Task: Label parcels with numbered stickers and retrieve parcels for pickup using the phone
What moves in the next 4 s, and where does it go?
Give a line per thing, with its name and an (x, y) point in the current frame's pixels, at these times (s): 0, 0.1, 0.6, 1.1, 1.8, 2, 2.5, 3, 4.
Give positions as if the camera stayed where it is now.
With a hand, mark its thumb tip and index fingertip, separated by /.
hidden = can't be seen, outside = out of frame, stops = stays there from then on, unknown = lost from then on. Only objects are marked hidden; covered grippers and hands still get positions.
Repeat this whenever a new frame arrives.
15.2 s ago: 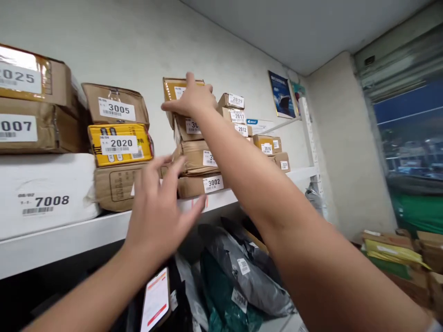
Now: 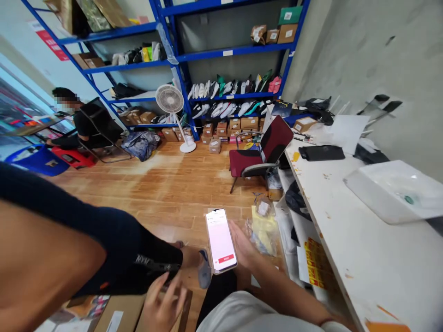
smartphone: (221, 240) (215, 207) (194, 147) (168, 121) (115, 121) (94, 122) (61, 124) (22, 128) outside
left hand: (178, 283)/(176, 279) (194, 216)/(191, 207) (186, 138)/(193, 144) (160, 114)/(166, 120) (104, 121)/(113, 125) (85, 122)/(92, 125) (48, 123)/(58, 128) (6, 129)/(18, 131) outside
right hand: (228, 220)/(215, 226) (219, 193)/(214, 198) (198, 140)/(195, 145) (167, 119)/(167, 120) (116, 115)/(112, 119) (96, 115)/(91, 120) (59, 117)/(57, 123) (20, 122)/(18, 128) outside

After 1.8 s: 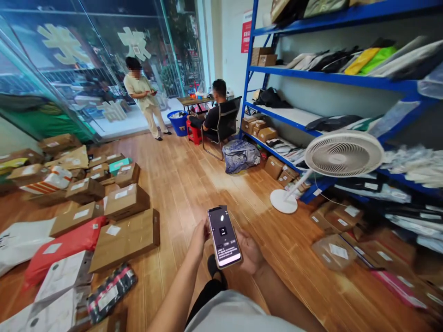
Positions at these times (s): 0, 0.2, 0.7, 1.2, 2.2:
smartphone: (224, 236) (197, 194) (173, 150) (157, 124) (128, 106)
left hand: (208, 216)/(217, 224) (186, 182)/(193, 189) (165, 141)/(171, 149) (148, 120)/(155, 125) (123, 105)/(127, 108)
right hand: (238, 229)/(223, 226) (207, 186)/(197, 187) (177, 141)/(172, 145) (159, 118)/(156, 122) (130, 103)/(129, 105)

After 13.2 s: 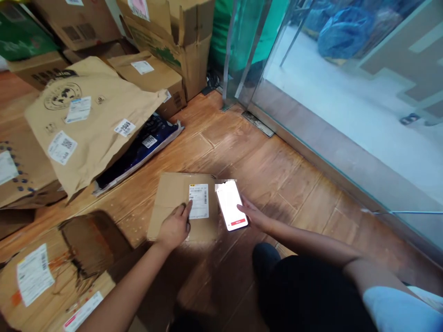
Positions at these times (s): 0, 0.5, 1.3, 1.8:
left hand: (185, 222)/(191, 201) (186, 223)/(191, 202) (187, 221)/(199, 200) (188, 220)/(200, 200)

